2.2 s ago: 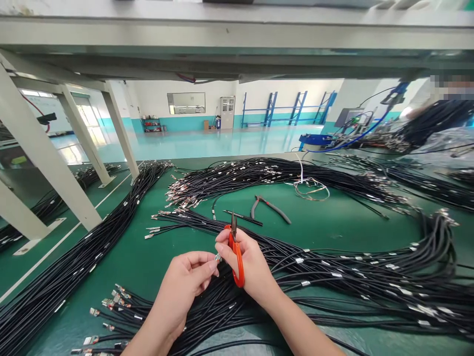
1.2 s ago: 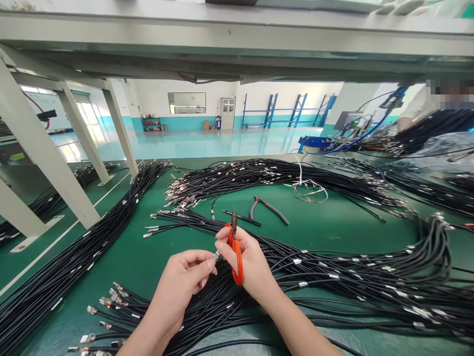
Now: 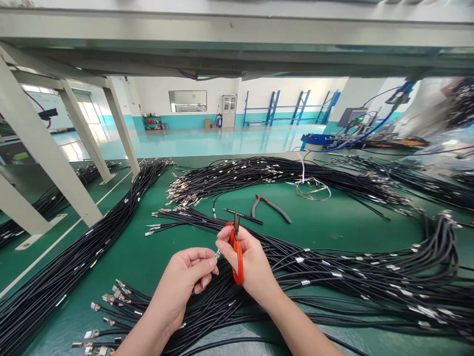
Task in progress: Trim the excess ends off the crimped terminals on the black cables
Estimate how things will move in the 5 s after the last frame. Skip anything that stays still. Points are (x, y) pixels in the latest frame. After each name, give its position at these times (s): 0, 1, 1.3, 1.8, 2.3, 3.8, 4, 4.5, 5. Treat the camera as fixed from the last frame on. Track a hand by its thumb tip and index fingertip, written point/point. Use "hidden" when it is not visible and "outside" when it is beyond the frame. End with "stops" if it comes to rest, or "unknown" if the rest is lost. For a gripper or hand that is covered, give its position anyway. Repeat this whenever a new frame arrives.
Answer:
red-handled scissors: (236, 250) (235, 251) (236, 251) (238, 247) (236, 251) (201, 283) (202, 286) (235, 261) (249, 243)
black cable with crimped terminal: hidden hidden hidden hidden hidden (149, 236) (153, 234) (166, 194) (227, 248)
left hand: (218, 257)/(219, 262) (220, 256)/(220, 267) (220, 258)/(221, 265) (216, 253)/(216, 264) (217, 253)/(217, 268) (146, 248)/(148, 245) (152, 234)/(146, 237) (159, 168)/(169, 183) (231, 251)/(231, 259)
right hand: (218, 240)/(220, 237) (217, 241)/(220, 240) (218, 240)/(221, 238) (219, 236)/(223, 233) (215, 243)/(219, 237) (208, 287)/(206, 290) (210, 289)/(206, 289) (219, 246)/(220, 247) (227, 232)/(230, 228)

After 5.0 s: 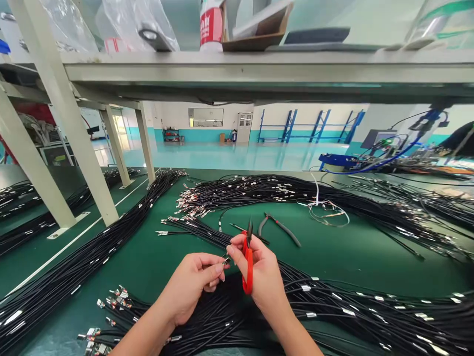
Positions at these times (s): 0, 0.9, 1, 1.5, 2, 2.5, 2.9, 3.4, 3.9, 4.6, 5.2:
red-handled scissors: (248, 259) (241, 261) (241, 261) (242, 261) (243, 261) (242, 260) (242, 261) (241, 262) (241, 261) (235, 267) (243, 262)
left hand: (230, 264)/(230, 272) (224, 270)/(225, 270) (224, 268)/(225, 272) (223, 269)/(222, 272) (223, 268)/(223, 270) (222, 266)/(223, 269) (222, 265)/(222, 266) (222, 266)/(222, 266) (221, 266)/(222, 260) (220, 266)/(227, 266) (224, 267)/(225, 264)
right hand: (228, 245)/(231, 242) (222, 251)/(224, 249) (223, 251)/(224, 248) (225, 251)/(225, 249) (224, 250)/(227, 250) (224, 248)/(226, 250) (224, 250)/(225, 250) (224, 251)/(226, 252) (224, 250)/(225, 250) (222, 258)/(222, 256) (227, 249)/(227, 251)

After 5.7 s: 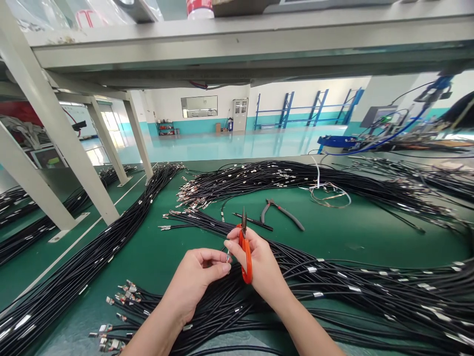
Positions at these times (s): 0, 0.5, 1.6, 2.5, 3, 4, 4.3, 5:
red-handled scissors: (245, 249) (242, 252) (232, 264) (220, 271) (219, 266) stops
black cable with crimped terminal: (228, 257) (225, 257) (214, 240) (208, 242) (207, 241) stops
left hand: (232, 265)/(233, 261) (230, 258)/(231, 268) (214, 238)/(218, 243) (209, 237)/(212, 244) (208, 237)/(211, 248) stops
right hand: (227, 240)/(230, 239) (223, 242)/(228, 238) (208, 260)/(216, 260) (209, 264)/(217, 266) (216, 262)/(217, 262) (215, 261)/(220, 265) stops

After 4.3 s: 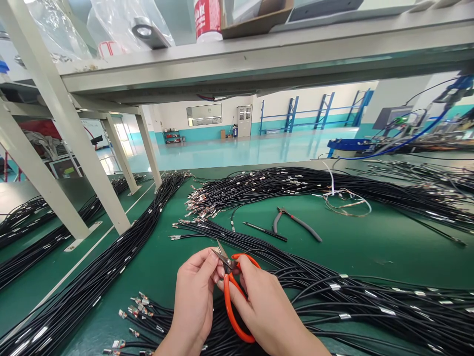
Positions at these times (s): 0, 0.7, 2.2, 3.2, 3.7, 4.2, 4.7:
red-handled scissors: (234, 281) (233, 282) (255, 278) (243, 257) (219, 271) stops
thin black pick tool: (267, 231) (267, 231) (267, 231) (267, 231) (258, 230) (252, 229) (235, 243)
black cable with crimped terminal: (218, 253) (218, 254) (241, 276) (236, 259) (231, 256) (226, 254) (218, 248)
left hand: (219, 250)/(223, 264) (220, 251)/(224, 264) (240, 266)/(244, 281) (239, 263)/(244, 269) (234, 258)/(237, 268) (229, 255)/(232, 264) (220, 249)/(225, 257)
right hand: (228, 277)/(234, 283) (230, 276)/(234, 282) (235, 260)/(241, 262) (251, 260)/(245, 255) (243, 235)/(239, 236) (256, 226)/(258, 227) (239, 247)/(232, 251)

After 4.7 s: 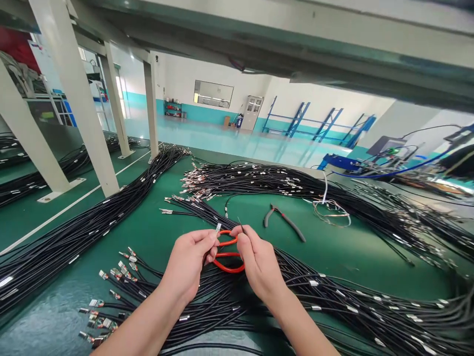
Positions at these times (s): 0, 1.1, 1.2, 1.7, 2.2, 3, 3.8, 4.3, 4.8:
thin black pick tool: (241, 228) hidden hidden hidden hidden hidden hidden hidden (247, 239)
black cable with crimped terminal: (218, 229) (220, 231) (220, 231) (220, 232) (220, 233) (220, 233) (220, 233) (222, 233) (228, 245)
left hand: (221, 230)/(223, 239) (224, 233)/(224, 242) (223, 232)/(224, 242) (223, 233)/(223, 244) (222, 234)/(222, 241) (223, 236)/(222, 244) (224, 236)/(222, 247) (225, 237)/(222, 245) (235, 247)/(230, 262)
right hand: (240, 232)/(230, 234) (227, 243)/(222, 218) (227, 242)/(221, 218) (227, 242)/(220, 220) (227, 243)/(219, 219) (228, 243)/(220, 218) (228, 244)/(219, 220) (231, 242)/(220, 221) (234, 234)/(231, 245)

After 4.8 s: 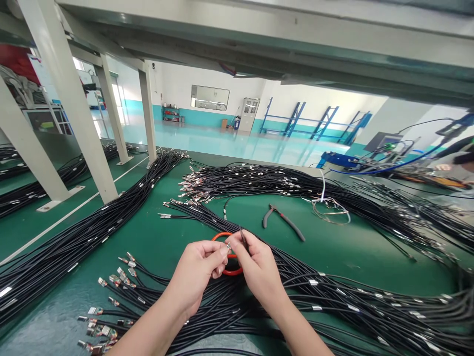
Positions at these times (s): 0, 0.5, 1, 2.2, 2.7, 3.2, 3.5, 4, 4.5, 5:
red-handled scissors: (229, 256) (229, 256) (219, 259) (280, 226) stops
thin black pick tool: (244, 240) (254, 213) (258, 226) stops
black cable with crimped terminal: (226, 247) (180, 219) (152, 244) hidden hidden hidden hidden hidden hidden hidden
black cable with crimped terminal: hidden hidden hidden (165, 216) (140, 215) (220, 252) (222, 254) (225, 256) (228, 255) (228, 252)
left hand: (233, 249)/(228, 265) (189, 221)/(185, 216) (166, 244)/(161, 233) (214, 290)/(221, 293) (162, 210)/(170, 210) (224, 263)/(220, 271) unknown
right hand: (232, 237)/(229, 247) (257, 217)/(252, 218) (231, 259)/(221, 249) (215, 227)/(211, 230) (213, 254)/(207, 261) (224, 240)/(220, 249) unknown

